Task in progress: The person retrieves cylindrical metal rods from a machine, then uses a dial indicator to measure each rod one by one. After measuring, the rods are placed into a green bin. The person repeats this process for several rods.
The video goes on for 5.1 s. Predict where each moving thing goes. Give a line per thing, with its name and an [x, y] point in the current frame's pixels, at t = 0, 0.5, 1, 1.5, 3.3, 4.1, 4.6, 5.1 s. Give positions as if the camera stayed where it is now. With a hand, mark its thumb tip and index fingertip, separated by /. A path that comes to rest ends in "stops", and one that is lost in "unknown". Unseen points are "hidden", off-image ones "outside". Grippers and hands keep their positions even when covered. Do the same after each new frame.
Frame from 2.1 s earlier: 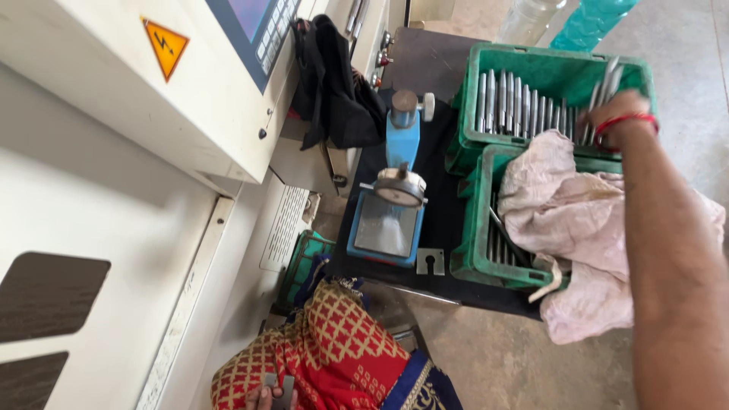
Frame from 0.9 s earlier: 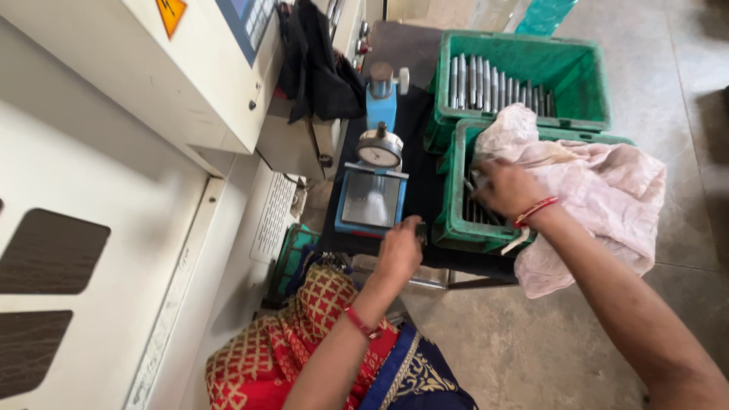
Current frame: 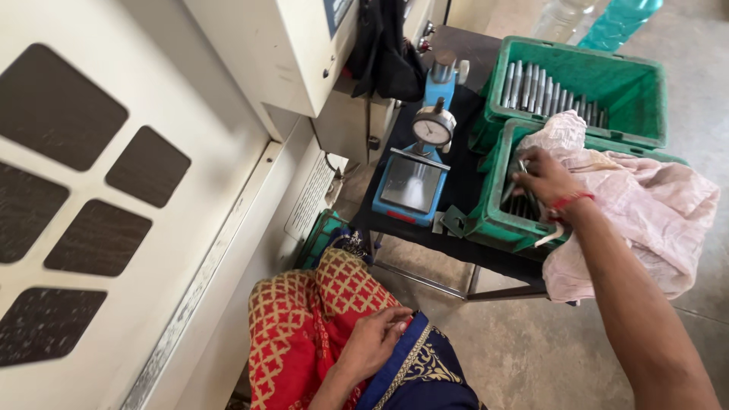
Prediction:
steel rod: hidden hidden [285, 378] outside outside outside outside outside
steel rod: hidden hidden [295, 362] outside outside outside outside outside
left hand: [402, 324]/[408, 311] [394, 313]/[421, 313] [294, 384]/[299, 361] outside outside outside outside outside
right hand: [515, 179]/[520, 163] [493, 284]/[463, 265] [315, 392]/[299, 374] outside outside outside outside outside

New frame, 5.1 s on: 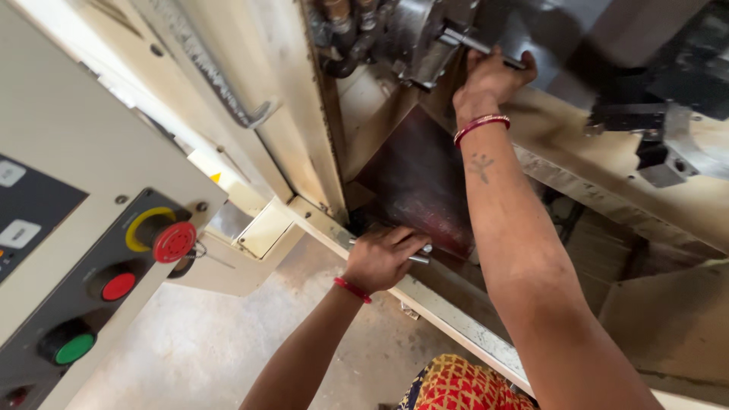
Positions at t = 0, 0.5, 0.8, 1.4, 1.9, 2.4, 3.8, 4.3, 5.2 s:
steel rod: [393, 252] [403, 244] [402, 243] [398, 243] [400, 239] [518, 366] outside outside outside
steel rod: [421, 247] [430, 234] [429, 232] [423, 228] [426, 235] [575, 400] outside outside hidden
left hand: [409, 260]/[427, 238] [416, 251]/[431, 228] [417, 250]/[432, 225] [414, 251]/[429, 224] [413, 247]/[426, 226] [536, 360]/[545, 350] outside outside outside
right hand: [512, 54]/[526, 50] [465, 41]/[480, 43] [433, 71]/[452, 64] [452, 40]/[504, 36] [462, 110]/[529, 60] outside/[566, 396] outside outside outside

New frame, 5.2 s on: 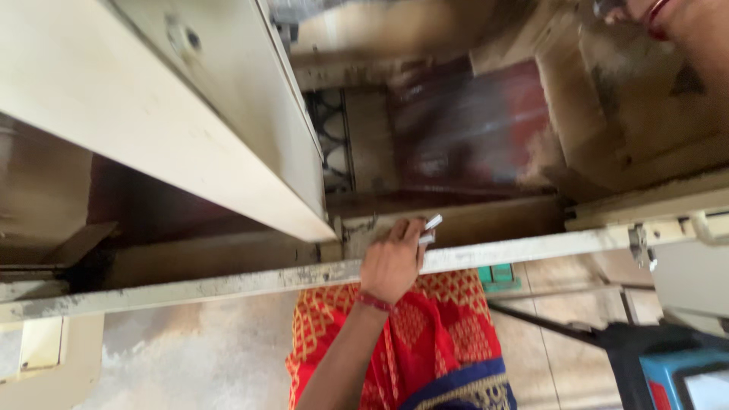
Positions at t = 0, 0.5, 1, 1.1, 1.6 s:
steel rod: hidden hidden hidden outside [570, 2]
right hand: [617, 19]/[579, 21] [631, 53]/[607, 46] [600, 4]/outside [544, 34]/outside outside

